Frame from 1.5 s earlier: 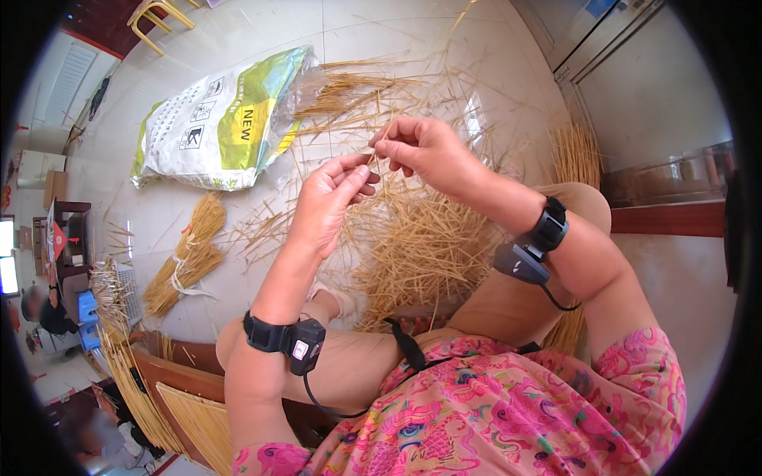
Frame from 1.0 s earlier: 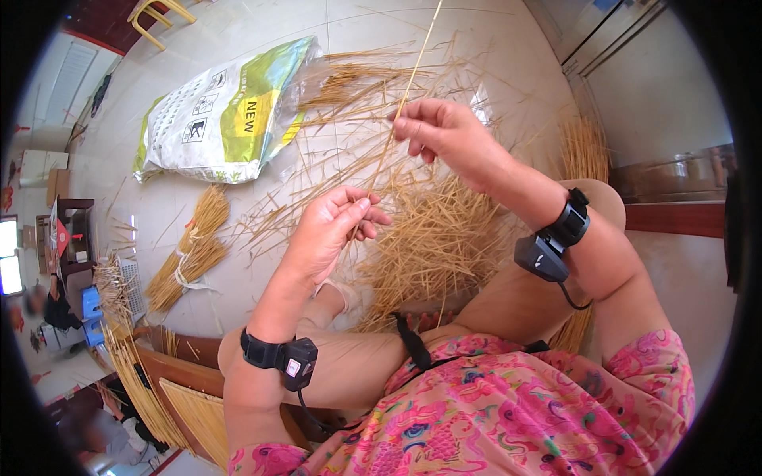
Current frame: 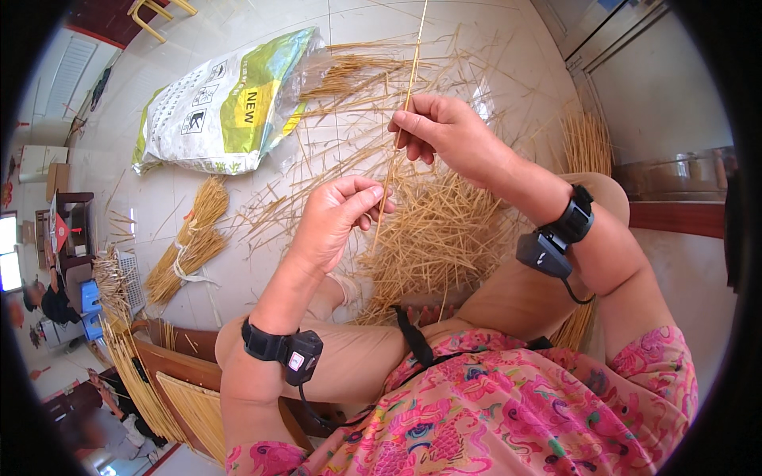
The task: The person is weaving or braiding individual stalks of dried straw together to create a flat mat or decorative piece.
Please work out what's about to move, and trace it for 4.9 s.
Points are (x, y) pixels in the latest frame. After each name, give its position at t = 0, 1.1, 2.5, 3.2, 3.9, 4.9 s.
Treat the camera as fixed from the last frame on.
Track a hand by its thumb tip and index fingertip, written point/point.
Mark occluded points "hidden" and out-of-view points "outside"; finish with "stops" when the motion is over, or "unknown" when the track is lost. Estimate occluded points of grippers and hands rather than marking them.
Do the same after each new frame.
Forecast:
long dried straw stalk: (405, 109) (423, 93) (418, 94) (428, 85) (422, 87) (419, 85)
right hand: (398, 115)/(397, 133) (422, 76)/(417, 94) (413, 83)/(415, 102) (430, 65)/(417, 80) (421, 70)/(409, 85) unknown

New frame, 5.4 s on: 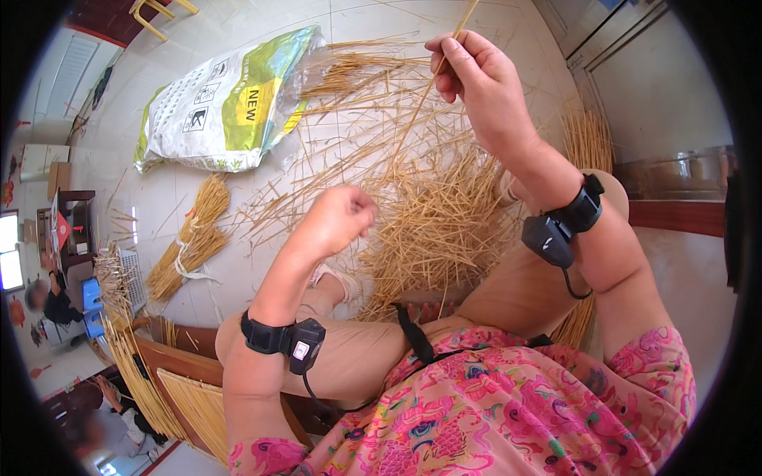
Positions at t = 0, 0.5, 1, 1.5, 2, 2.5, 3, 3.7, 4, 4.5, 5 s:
long dried straw stalk: (441, 65) (399, 87) (346, 100) (387, 88) (406, 87) (361, 78) (398, 80) (400, 80) (400, 80) (399, 79) (406, 80)
left hand: (371, 197)/(372, 198) (360, 161)/(365, 152) (355, 142)/(358, 139) (380, 168)/(387, 170) (379, 166)/(392, 169) (356, 150)/(372, 150) (375, 159)/(383, 154) (375, 161)/(380, 158) (375, 164)/(379, 159) stops
right hand: (441, 47)/(423, 57) (398, 104)/(386, 118) (372, 153)/(373, 148) (391, 104)/(386, 104) (412, 80)/(403, 95) (407, 179)/(403, 175) (382, 129)/(382, 131) (391, 114)/(391, 118) stops

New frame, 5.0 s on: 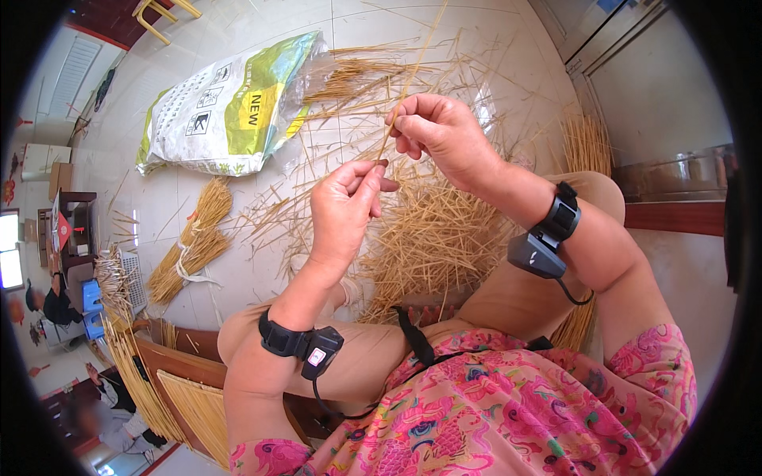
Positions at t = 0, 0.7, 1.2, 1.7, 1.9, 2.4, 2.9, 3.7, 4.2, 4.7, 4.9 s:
long dried straw stalk: (407, 86) (365, 84) (391, 85) (404, 86) (402, 87) (383, 82) (395, 83) (398, 86) (340, 83) (395, 76) (421, 77)
left hand: (381, 169)/(385, 167) (363, 159)/(373, 156) (377, 166)/(388, 165) (383, 170)/(392, 174) (381, 167)/(394, 168) (369, 161)/(383, 163) (376, 166)/(392, 167) (380, 169)/(399, 173) (353, 158)/(371, 159) (376, 177)/(389, 179) (393, 190)/(395, 179)
right hand: (396, 117)/(394, 123) (385, 178)/(398, 177) (386, 131)/(385, 135) (395, 137)/(394, 142) (392, 143)/(394, 149) (385, 147)/(389, 153) (390, 154)/(390, 156) (394, 133)/(394, 138) (390, 142)/(389, 146) (413, 66)/(408, 70) (423, 53)/(412, 58)

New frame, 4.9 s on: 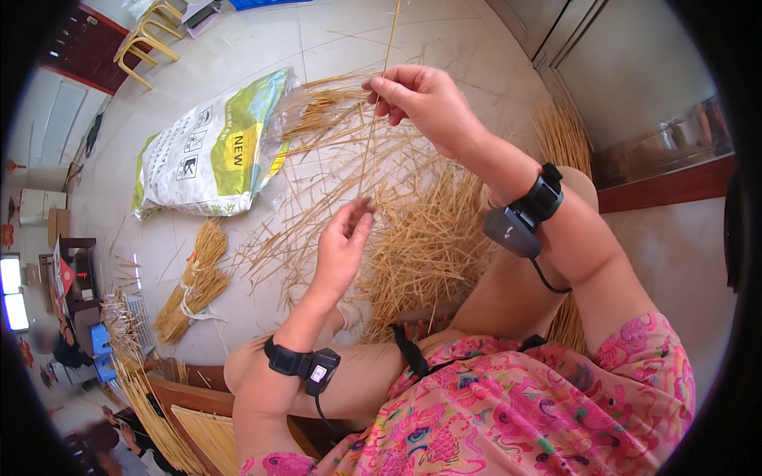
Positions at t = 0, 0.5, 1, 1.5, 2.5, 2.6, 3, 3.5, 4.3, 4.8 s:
long dried straw stalk: (376, 107) (374, 98) (386, 112) (386, 104) (374, 105) (372, 104) (382, 105) (395, 110) (376, 111) (379, 111)
left hand: (368, 215)/(370, 204) (329, 188)/(329, 178) (331, 184)/(330, 176) (327, 188)/(323, 183) (322, 190)/(320, 186) (325, 191)/(321, 187) (330, 192)/(327, 188) (330, 192)/(330, 187) (334, 187)/(332, 186) (337, 188)/(338, 187)
right hand: (374, 85)/(366, 90) (344, 152)/(334, 150) (350, 163)/(349, 166) (368, 135)/(363, 116) (359, 135)/(351, 134) (363, 128)/(353, 131) (372, 130)/(362, 132) (370, 140)/(367, 144) (353, 151)/(351, 154) (361, 149)/(358, 152)

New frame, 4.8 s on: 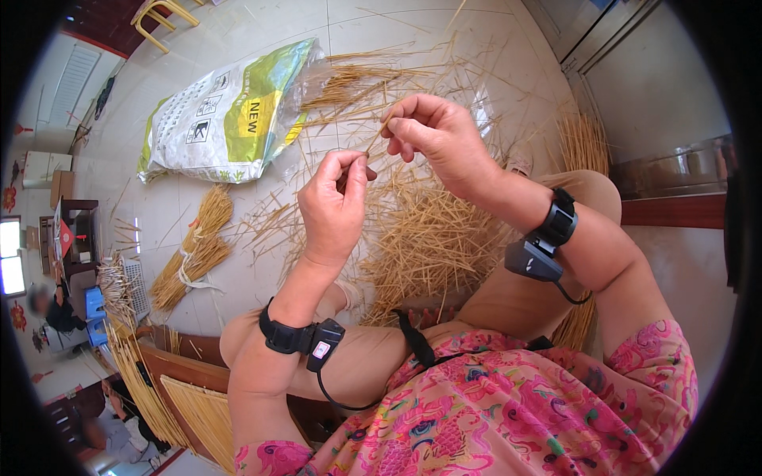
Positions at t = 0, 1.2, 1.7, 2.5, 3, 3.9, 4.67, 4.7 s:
long dried straw stalk: (417, 86) (379, 90) (417, 88) (419, 84) (423, 86) stops
right hand: (394, 122)/(390, 124) (384, 207)/(396, 208) (383, 139)/(384, 143) (390, 133)/(388, 138) (391, 136)/(389, 140) (381, 141)/(379, 145) (389, 141)/(382, 144) (390, 141)/(383, 144)

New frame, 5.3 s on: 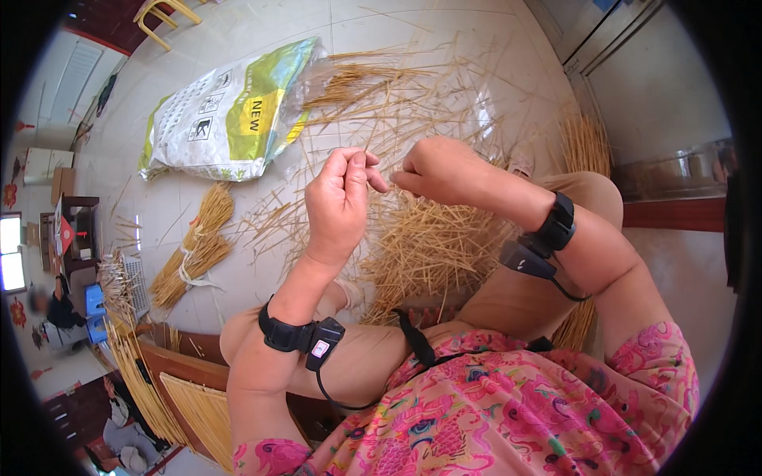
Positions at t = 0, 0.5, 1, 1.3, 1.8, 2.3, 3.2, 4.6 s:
long dried straw stalk: (389, 89) (406, 86) (427, 90) (397, 86) (392, 78) (390, 61) (495, 12) (466, 87)
left hand: (361, 157)/(371, 162) (368, 156)/(376, 162) (373, 160)/(378, 165) (373, 157)/(386, 165) (373, 155)/(387, 166) (376, 159)/(390, 175) (355, 161)/(356, 165) (367, 147)/(363, 138)
right hand: (409, 183)/(420, 181) (383, 146)/(383, 148) (390, 148)/(383, 148) (387, 145)/(383, 152) (388, 146)/(384, 147) (387, 145)/(388, 152) (452, 37)/(432, 45) (380, 135)/(372, 129)

